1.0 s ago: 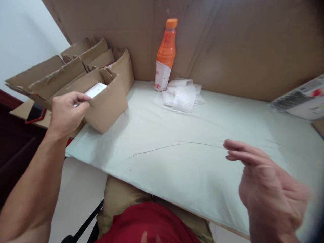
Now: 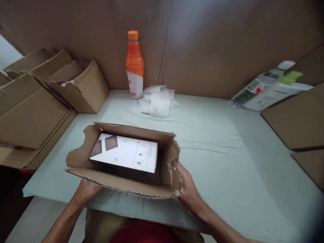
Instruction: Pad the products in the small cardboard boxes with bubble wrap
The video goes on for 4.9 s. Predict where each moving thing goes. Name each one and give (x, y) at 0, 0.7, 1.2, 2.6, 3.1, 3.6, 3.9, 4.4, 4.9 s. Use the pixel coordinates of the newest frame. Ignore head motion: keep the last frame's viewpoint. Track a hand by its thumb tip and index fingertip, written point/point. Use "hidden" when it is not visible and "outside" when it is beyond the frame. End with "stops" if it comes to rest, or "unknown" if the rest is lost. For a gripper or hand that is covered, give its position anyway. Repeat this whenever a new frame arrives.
small cardboard box holding a white carton: (126, 161) (128, 127) (135, 125) (141, 126) (139, 125) (140, 124) (142, 124) (142, 122) (145, 121)
long bubble wrap strip: (160, 105) (160, 105) (182, 111) (192, 148) (192, 148) (190, 148) (188, 92) (167, 93) (167, 93)
folded bubble wrap strip: hidden hidden hidden (168, 84) (221, 124) stops
left hand: (111, 173)/(108, 169) (124, 142)/(118, 141) (127, 141)/(120, 138) (123, 143)/(120, 139) (125, 143)/(120, 137) (125, 142)/(120, 135) (124, 141)/(120, 137) (125, 142)/(121, 137) (128, 140)/(126, 136)
right hand: (167, 169)/(161, 154) (171, 110)/(168, 108) (204, 99)/(200, 101) (179, 78)/(175, 80) (248, 119)/(245, 117) (191, 134)/(188, 134) (190, 94)/(187, 95) (180, 106)/(174, 106) (184, 134)/(175, 131)

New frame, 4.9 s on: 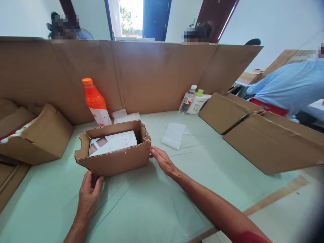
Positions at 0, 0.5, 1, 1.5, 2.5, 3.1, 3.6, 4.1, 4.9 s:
folded bubble wrap strip: (174, 135) (176, 136) (161, 184) (160, 205) (163, 197) (164, 195) (165, 200) (164, 203) (164, 214)
left hand: (102, 175)/(99, 171) (98, 177)/(94, 168) (128, 221)/(132, 204) (149, 227)/(142, 199) (149, 228)/(149, 206) (159, 242)/(161, 223) (154, 225)/(156, 210) (159, 239)/(164, 221) (156, 233)/(159, 214)
right hand: (152, 151)/(145, 149) (175, 144)/(171, 143) (177, 212)/(170, 206) (172, 226)/(163, 213) (170, 220)/(169, 200) (180, 234)/(174, 232) (183, 224)/(179, 215) (180, 231)/(173, 223) (179, 225)/(171, 213)

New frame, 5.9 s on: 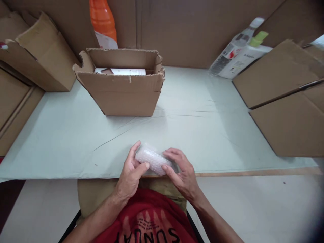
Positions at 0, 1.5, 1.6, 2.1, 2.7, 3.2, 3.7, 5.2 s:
small cardboard box holding a white carton: (123, 83) (123, 83) (123, 83) (123, 83) (123, 83) (160, 88) (152, 104) (265, 81)
folded bubble wrap strip: (153, 160) (152, 64) (153, 63) (150, 68) (150, 69) (185, 75) (182, 106) hidden
left hand: (150, 161)/(140, 143) (129, 119)/(133, 116) (130, 119)/(134, 117) (130, 120)/(135, 117) (104, 110)/(106, 106) (130, 105)/(127, 95) (132, 119)/(124, 114) (234, 102)/(239, 90)
right hand: (164, 165)/(163, 153) (156, 54)/(157, 58) (153, 57)/(154, 61) (153, 69)/(152, 75) (178, 64)/(174, 64) (177, 106)/(179, 107) (178, 132)/(183, 121) (236, 116)/(250, 106)

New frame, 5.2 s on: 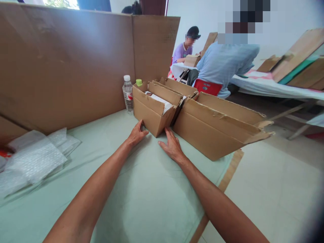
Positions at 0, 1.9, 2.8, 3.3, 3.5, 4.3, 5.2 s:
small cardboard box holding a white carton: (156, 108) (140, 111) stops
long bubble wrap strip: (35, 157) (35, 157) (35, 157) (35, 157) (44, 153) (50, 227) outside
right hand: (159, 141)/(162, 127) (114, 197)/(114, 178) outside (65, 162)/(56, 159) (58, 157)/(54, 157) (84, 242)/(95, 224) outside

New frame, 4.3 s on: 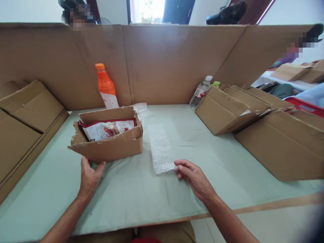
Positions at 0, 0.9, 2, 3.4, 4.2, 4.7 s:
long bubble wrap strip: (161, 148) (161, 168) (158, 164) (161, 184) (155, 199) (142, 144)
left hand: (104, 160)/(91, 151) (150, 199)/(163, 191) (150, 190)/(158, 179) (148, 186)/(150, 177) (148, 202)/(144, 176) (88, 150)/(77, 128)
right hand: (177, 165)/(175, 163) (185, 199)/(177, 196) (168, 188)/(160, 185) (168, 199)/(164, 189) (162, 203)/(155, 192) (154, 148)/(153, 148)

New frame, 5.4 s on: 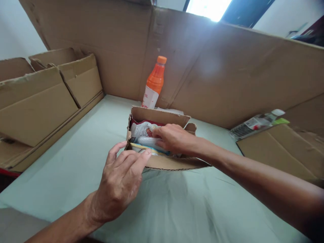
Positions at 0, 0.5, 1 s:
left hand: (135, 166)/(152, 153) (126, 159)/(123, 138) (138, 151)/(131, 137)
right hand: (161, 139)/(157, 140) (176, 127)/(172, 126) (180, 159)/(177, 153)

